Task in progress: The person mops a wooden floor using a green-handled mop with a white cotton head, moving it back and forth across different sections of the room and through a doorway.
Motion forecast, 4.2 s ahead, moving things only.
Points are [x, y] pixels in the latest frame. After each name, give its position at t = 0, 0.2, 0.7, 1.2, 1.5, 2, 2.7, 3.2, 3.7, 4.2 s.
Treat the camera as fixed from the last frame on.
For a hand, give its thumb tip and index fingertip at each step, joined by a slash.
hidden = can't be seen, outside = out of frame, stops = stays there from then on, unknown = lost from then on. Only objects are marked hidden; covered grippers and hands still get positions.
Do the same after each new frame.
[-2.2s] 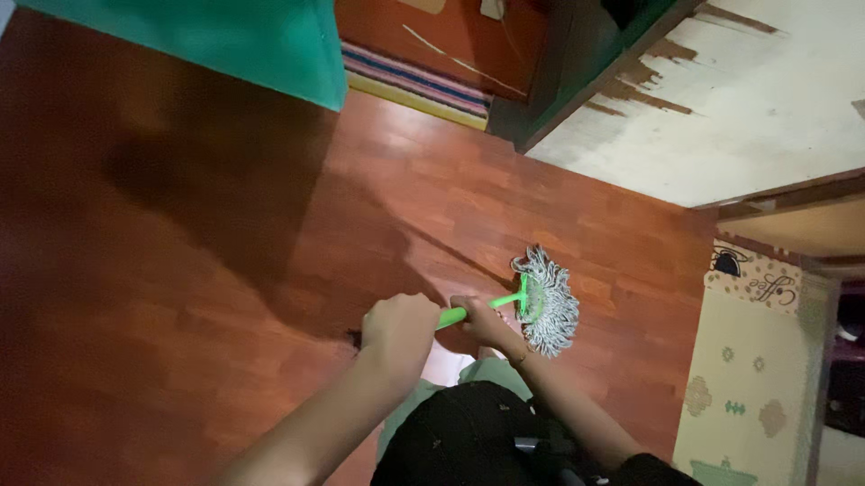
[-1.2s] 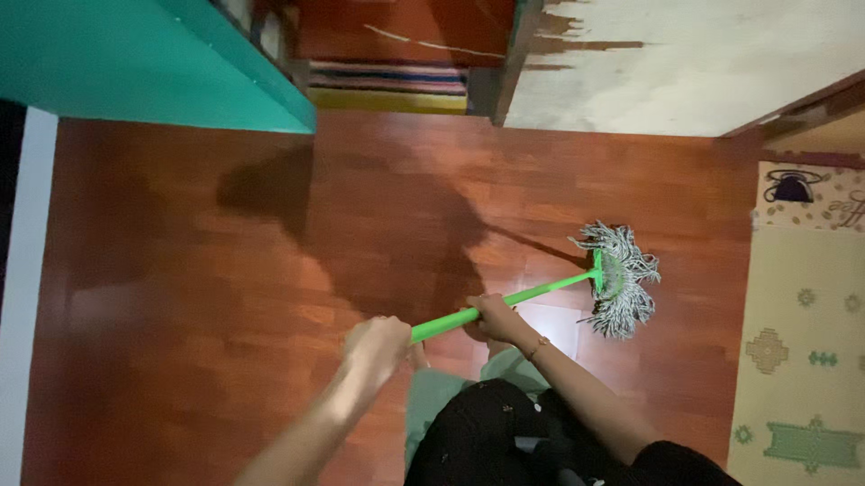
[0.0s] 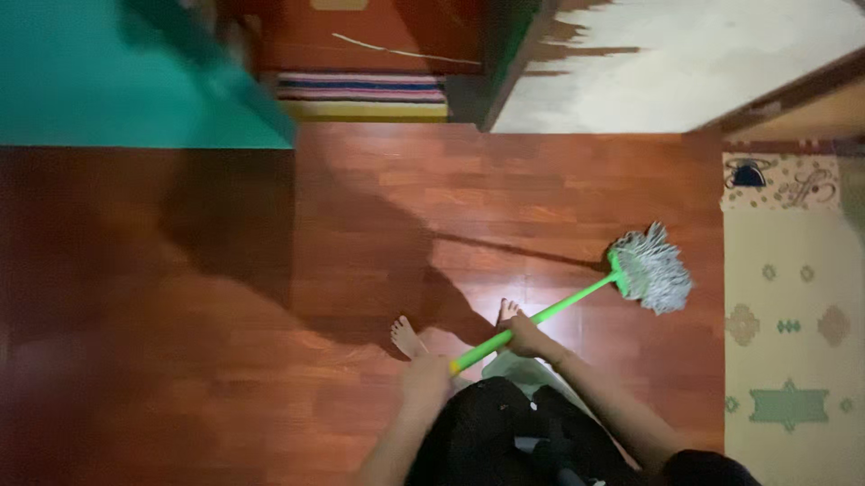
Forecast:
green-handled string mop: [561, 306] [527, 320] [508, 300] [530, 261] [542, 275] [553, 287] [586, 308] [531, 338] [536, 380] [557, 375]
left hand: [445, 375]/[442, 375] [419, 409]/[404, 407] [390, 359]/[386, 352] [422, 277]/[409, 253] [440, 291]/[425, 266] [440, 342]/[415, 320] [472, 375]/[468, 374] [425, 470]/[410, 460] outside outside
right hand: [502, 337]/[501, 334] [468, 365]/[469, 358] [452, 333]/[444, 329] [468, 272]/[461, 272] [483, 285]/[476, 284] [498, 310]/[485, 301] [535, 337]/[528, 329] [485, 373]/[484, 374] [507, 436]/[496, 427] [507, 407]/[496, 400]

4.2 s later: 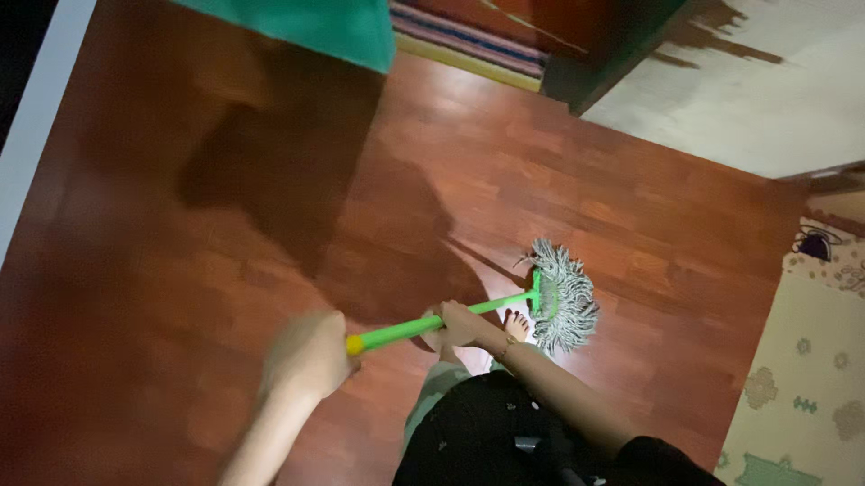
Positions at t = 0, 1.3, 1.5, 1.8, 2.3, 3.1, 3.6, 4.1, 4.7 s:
green-handled string mop: [487, 306] [641, 314] [661, 323] [599, 320] [484, 318] [524, 347] [628, 368] [543, 343] [443, 345]
left hand: [360, 369]/[338, 355] [538, 353]/[530, 350] [558, 363]/[552, 365] [488, 347]/[485, 351] [367, 401]/[360, 394] [417, 386]/[404, 368] [531, 400]/[526, 402] [419, 367]/[411, 350] [327, 440]/[315, 431]
right hand: [435, 331]/[428, 323] [586, 325]/[577, 316] [601, 335]/[597, 333] [540, 338]/[540, 335] [452, 357]/[454, 357] [476, 361]/[475, 357] [567, 366]/[576, 366] [487, 359]/[495, 358] [404, 381]/[410, 367]

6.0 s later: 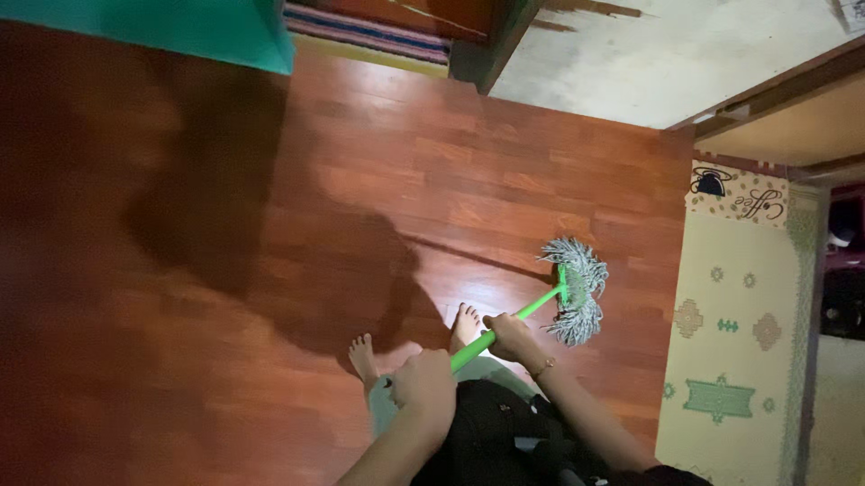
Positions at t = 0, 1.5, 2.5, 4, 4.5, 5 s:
green-handled string mop: [530, 309] [413, 316] [476, 304] [439, 302] [403, 293] [438, 284]
left hand: [437, 380]/[433, 382] [308, 414]/[307, 416] [357, 343]/[349, 345] [305, 378]/[309, 376] [279, 361]/[281, 361] [320, 317]/[317, 309]
right hand: [483, 334]/[491, 332] [387, 364]/[404, 358] [431, 332]/[439, 331] [408, 342]/[409, 341] [381, 329]/[386, 326] [409, 302]/[409, 300]

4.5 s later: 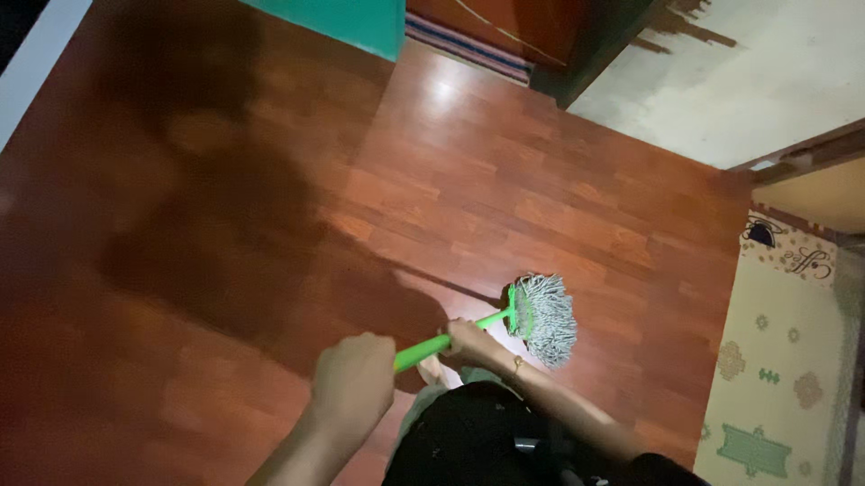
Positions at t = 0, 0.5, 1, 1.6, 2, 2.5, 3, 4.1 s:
green-handled string mop: [487, 321] [516, 316] [574, 327] [580, 351] [489, 350] [418, 322] [506, 321] [559, 341]
left hand: [381, 375]/[381, 375] [416, 335]/[412, 325] [488, 353]/[483, 351] [474, 389]/[463, 384] [351, 408]/[343, 405] [289, 346]/[280, 342] [421, 344]/[404, 328] [463, 346]/[455, 332]
right hand: [443, 348]/[448, 345] [469, 324]/[469, 322] [528, 338]/[527, 337] [517, 373]/[527, 365] [424, 385]/[433, 370] [376, 351]/[380, 343] [469, 349]/[468, 343] [496, 354]/[500, 348]

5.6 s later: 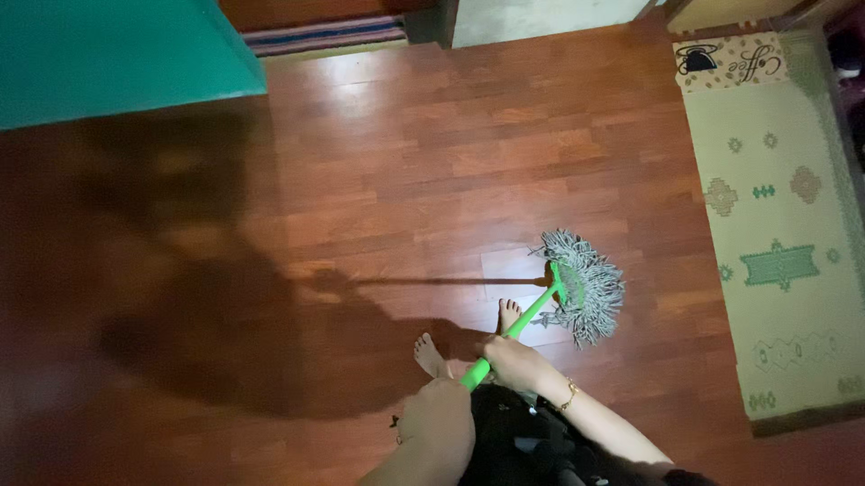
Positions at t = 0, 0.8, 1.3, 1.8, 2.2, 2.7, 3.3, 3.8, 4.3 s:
green-handled string mop: [528, 315] [581, 304] [572, 284] [430, 329] [398, 350] [451, 297] [537, 253] [595, 237] [505, 264]
left hand: [455, 403]/[443, 394] [506, 377]/[501, 381] [497, 346]/[484, 344] [379, 450]/[373, 438] outside/[335, 449] [376, 405]/[362, 405] [475, 339]/[466, 339] [530, 309]/[528, 310] [467, 363]/[467, 368]
right hand: [480, 380]/[480, 360] [532, 348]/[532, 342] [522, 327]/[506, 316] [415, 404]/[379, 415] [372, 414]/[347, 416] [408, 362]/[388, 357] [495, 304]/[475, 300] [543, 283]/[537, 277] [484, 321]/[473, 312]

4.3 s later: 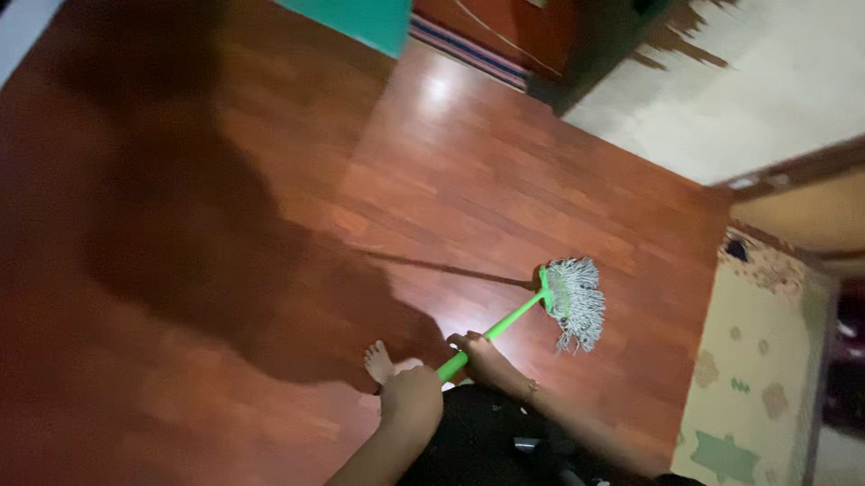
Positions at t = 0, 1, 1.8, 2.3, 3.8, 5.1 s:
green-handled string mop: [507, 321] [501, 274] [544, 190] [505, 266] [504, 204] [437, 310]
left hand: [430, 387]/[426, 392] [475, 401]/[473, 405] [515, 272]/[516, 274] [488, 388]/[483, 390] [510, 289]/[502, 285] [446, 409]/[438, 402]
right hand: [459, 361]/[453, 348] [482, 345]/[465, 340] [519, 245]/[515, 243] [496, 341]/[483, 341] [500, 268]/[491, 262] [434, 374]/[429, 374]

